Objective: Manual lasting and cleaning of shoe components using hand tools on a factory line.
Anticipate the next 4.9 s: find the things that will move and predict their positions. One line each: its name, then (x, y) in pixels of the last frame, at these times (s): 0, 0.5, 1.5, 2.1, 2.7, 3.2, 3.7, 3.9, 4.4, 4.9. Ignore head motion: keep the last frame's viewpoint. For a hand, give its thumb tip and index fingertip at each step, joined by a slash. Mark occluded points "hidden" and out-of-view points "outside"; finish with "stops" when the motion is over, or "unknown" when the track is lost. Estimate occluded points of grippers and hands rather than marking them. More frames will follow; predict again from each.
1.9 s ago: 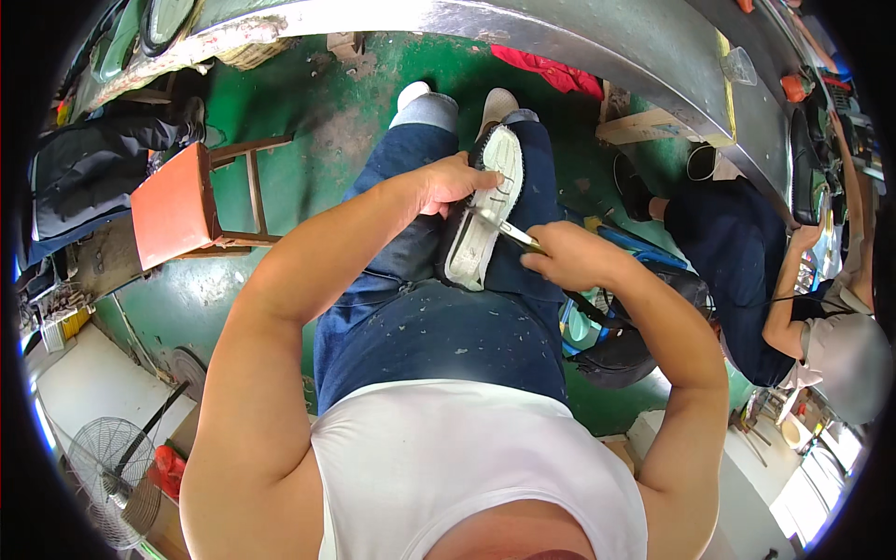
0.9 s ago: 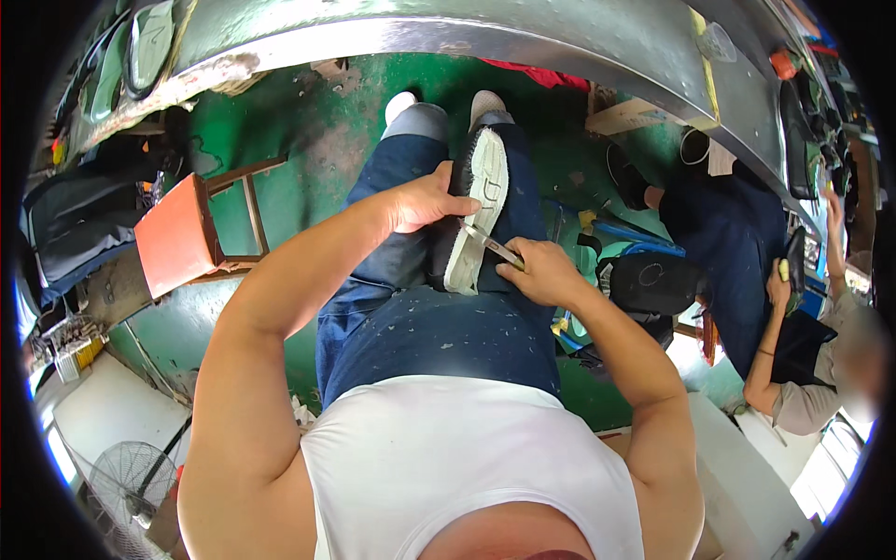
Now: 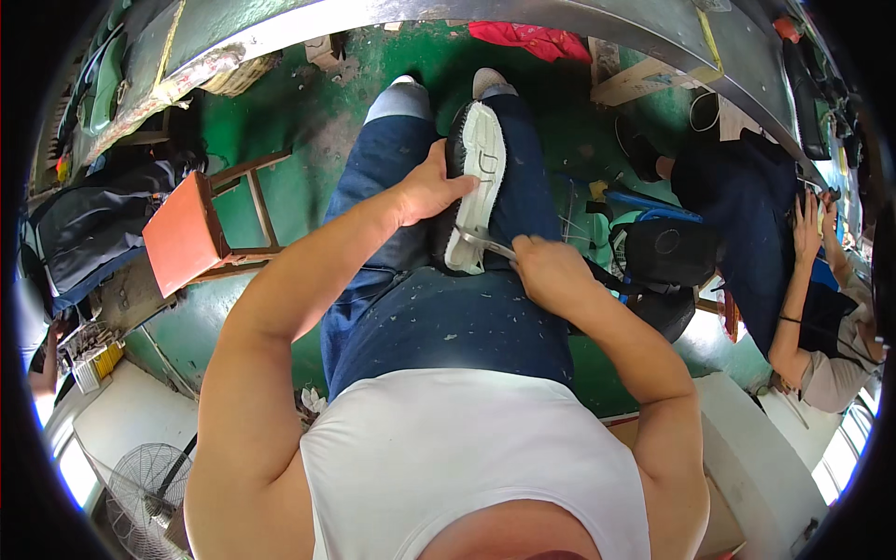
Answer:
metal lasting pliers: (497, 248) (506, 267) (528, 212) (514, 229) stops
black shoe on green last: (473, 186) (483, 181) (453, 84) outside (411, 20) (415, 41) (458, 133) (475, 169) (457, 175) (456, 173)
left hand: (481, 183)/(459, 146) (477, 218)/(435, 152) (408, 32)/(423, 28) outside (334, 2)/outside (353, 39)/(426, 33) (424, 141)/(415, 119) (441, 133)/(465, 140) (440, 146)/(466, 147) (427, 147)/(455, 148)
right hand: (519, 263)/(527, 255) (535, 281)/(537, 274) (525, 232)/(540, 234) (490, 110)/(569, 19) (464, 89)/(459, 30) (485, 95)/(471, 68) (486, 124)/(483, 99) (500, 128)/(486, 117) (460, 137)/(426, 134) (459, 135)/(449, 136)

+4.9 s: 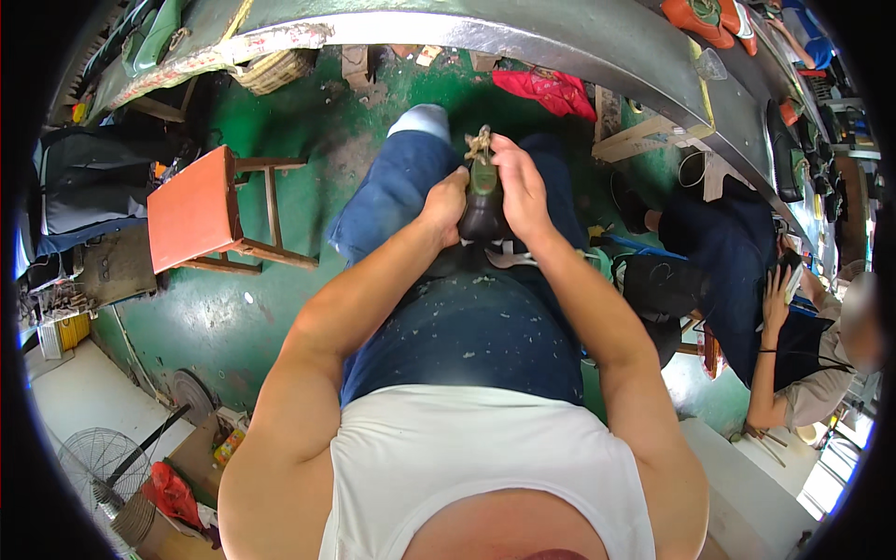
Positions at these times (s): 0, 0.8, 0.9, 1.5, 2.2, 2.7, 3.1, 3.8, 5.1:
metal lasting pliers: (515, 259) (515, 259) (515, 259) (515, 259) (515, 259) (515, 259) (515, 259) (515, 259) (520, 203)
black shoe on green last: (483, 196) (498, 181) (486, 192) (644, 14) outside stops
black shoe on green last: outside outside outside outside outside outside outside outside (471, 202)
left hand: (464, 167)/(487, 172) (482, 163)/(499, 169) (475, 159)/(491, 161) (505, 95)/(501, 47) outside outside outside outside (468, 156)/(471, 117)
right hand: (503, 157)/(489, 158) (523, 146)/(498, 146) (500, 160)/(501, 143) (669, 7)/(661, 2) outside outside outside (551, 195)/(556, 177) (522, 226)/(513, 231)

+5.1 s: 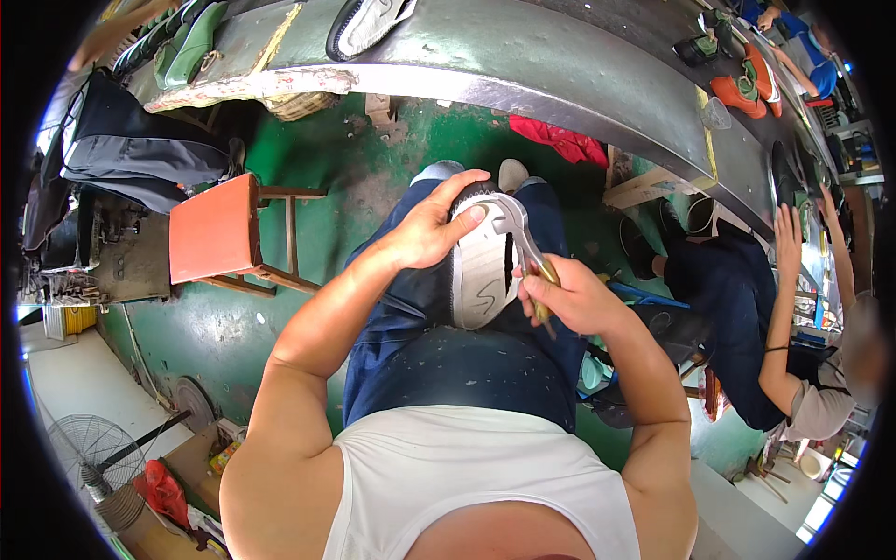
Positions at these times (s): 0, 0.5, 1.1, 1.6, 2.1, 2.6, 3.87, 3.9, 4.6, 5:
metal lasting pliers: (528, 255) (524, 253) (584, 261) (564, 390) (584, 255) (624, 210) (563, 257) (566, 262) (512, 302) (538, 259)
black shoe on green last: (480, 259) (494, 253) (524, 284) (515, 316) (542, 263) (550, 251) (519, 257) (520, 257) (512, 251) (518, 246)
left hand: (480, 214)/(485, 176) (494, 209)/(509, 177) (516, 331)/(533, 252) (504, 368)/(524, 325) (512, 278)/(539, 227) (523, 238)/(523, 207) (484, 285)/(504, 228) (484, 288)/(501, 232) (478, 235)/(485, 238) (494, 247)/(495, 224)
right hand: (526, 281)/(518, 285) (528, 277)/(538, 263) (555, 286)/(563, 256) (526, 345)/(554, 324) (542, 305)/(575, 234) (580, 247)/(599, 211) (551, 287)/(558, 279) (555, 291)/(562, 283) (524, 314)/(532, 306) (551, 277)/(557, 264)

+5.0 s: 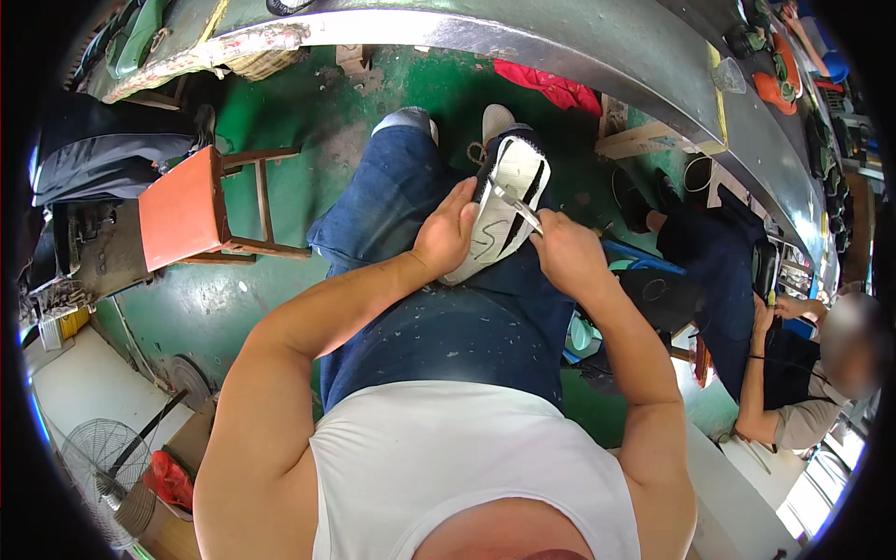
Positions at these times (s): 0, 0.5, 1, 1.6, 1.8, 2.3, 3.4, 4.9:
metal lasting pliers: (524, 211) (554, 183) (536, 216) (572, 244) (558, 244) (532, 229) (543, 223) (513, 286)
black shoe on green last: (498, 206) (497, 203) (497, 212) (511, 191) (477, 218) (497, 222) (489, 218) (501, 216)
left hand: (473, 206)/(473, 179) (493, 223)/(509, 187) (475, 240)/(454, 195) (564, 163)/(573, 98) (497, 192)/(490, 164) (478, 206)/(481, 201) (484, 206)/(500, 177) (483, 248)/(467, 195)
right hand: (537, 239)/(543, 225) (551, 221)/(561, 217) (529, 235)/(534, 225) (552, 264)/(554, 254) (554, 270)/(553, 256) (544, 264)/(551, 255) (545, 231)/(531, 243) (528, 311)/(535, 307)

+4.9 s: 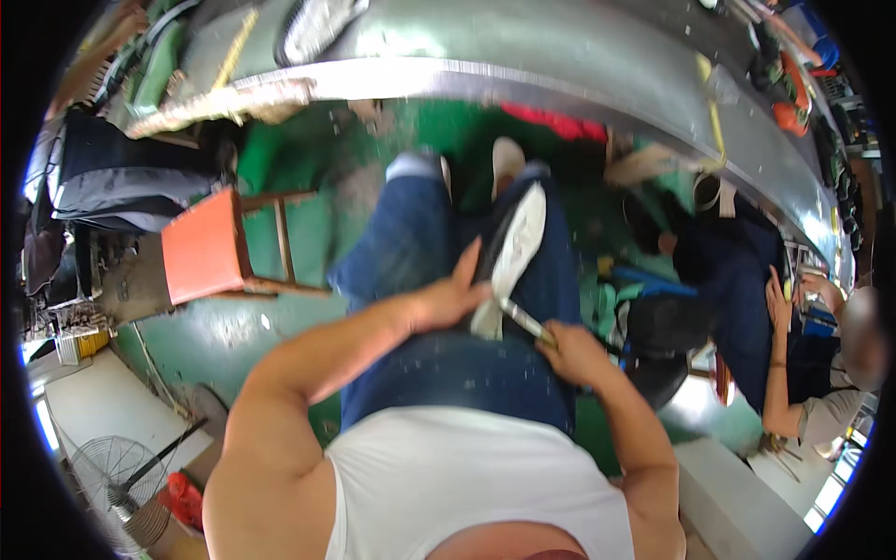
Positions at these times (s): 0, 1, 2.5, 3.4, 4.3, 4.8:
metal lasting pliers: (524, 321) (554, 272) (532, 259) (555, 218) (462, 243) (472, 250)
black shoe on green last: (510, 255) (512, 27) hidden hidden outside outside
black shoe on green last: (319, 28) (319, 28) (450, 289) (454, 280) (409, 269) (414, 267)
left hand: (493, 286)/(476, 236) (516, 28)/(488, 20) (435, 292)/(431, 243) (515, 239)/(502, 225) (410, 210)/(412, 176) (421, 220)/(420, 177)
right hand: (539, 345)/(546, 340) (559, 286)/(540, 298) (506, 304)/(532, 267) (537, 249)/(557, 240) (460, 273)/(466, 269) (496, 294)/(497, 266)

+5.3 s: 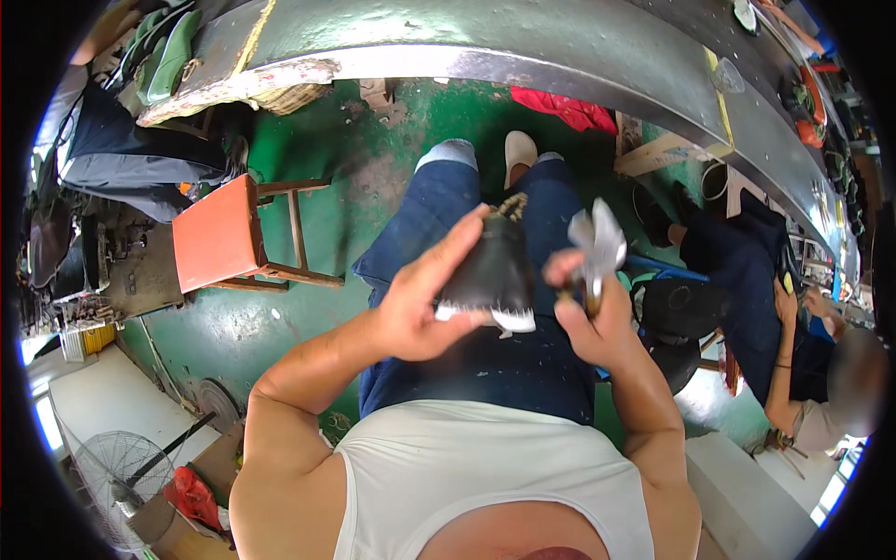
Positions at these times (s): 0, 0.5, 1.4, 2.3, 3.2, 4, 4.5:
metal lasting pliers: (595, 263) (534, 190) (597, 254) (556, 262) (560, 227) (585, 262) (571, 258)
black shoe on green last: (489, 269) (495, 275) (529, 242) (526, 239) (526, 242) (532, 213) (497, 243)
left hand: (483, 311)/(479, 219) (495, 315)/(476, 240) (493, 268)/(521, 215) (498, 218)/(502, 209) (515, 261)/(536, 223) (486, 221)/(494, 153) (539, 213)/(527, 190)
right hand: (554, 310)/(555, 276) (516, 231)/(515, 204) (579, 281)/(584, 272) (560, 287)/(569, 263) (560, 244)/(566, 243) (575, 271)/(567, 283) (567, 272)/(564, 284)

